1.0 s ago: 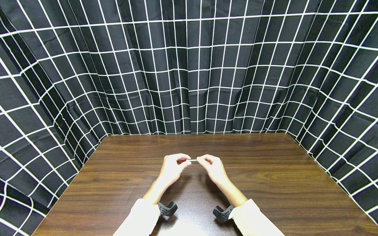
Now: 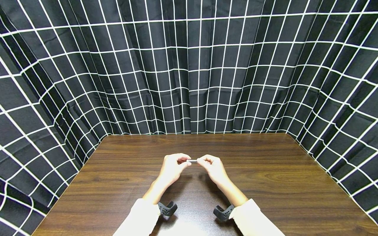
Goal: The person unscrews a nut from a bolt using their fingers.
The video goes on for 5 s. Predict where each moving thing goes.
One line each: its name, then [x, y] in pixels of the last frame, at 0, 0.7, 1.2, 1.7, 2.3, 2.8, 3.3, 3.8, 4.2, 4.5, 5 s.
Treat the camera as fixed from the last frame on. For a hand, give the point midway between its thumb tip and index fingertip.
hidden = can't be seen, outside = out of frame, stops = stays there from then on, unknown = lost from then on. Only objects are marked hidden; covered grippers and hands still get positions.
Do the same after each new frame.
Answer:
small silver hex nut: [198, 161] [199, 160] [199, 160] [200, 161] [199, 161] [199, 160] [234, 197] stops
right hand: [202, 162] [202, 161] [200, 160] [202, 162] [202, 161] [201, 161] [202, 161] [205, 159] [205, 159] [205, 159] [213, 163]

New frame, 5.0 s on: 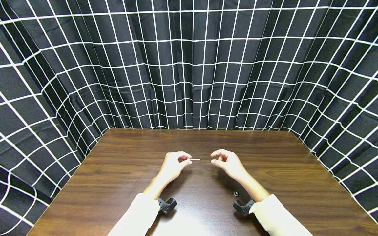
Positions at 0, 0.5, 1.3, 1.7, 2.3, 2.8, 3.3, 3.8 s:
silver metal bolt: [194, 159] [188, 165] [186, 167] [188, 167] [192, 170] stops
small silver hex nut: [236, 194] [236, 194] [236, 194] [234, 193] [227, 184] [222, 178] [216, 174] [213, 171]
left hand: [195, 160] [189, 165] [187, 168] [189, 169] [193, 171] stops
right hand: [216, 160] [225, 170] [239, 192] [239, 194] [232, 185] [227, 179] [222, 175] [218, 172]

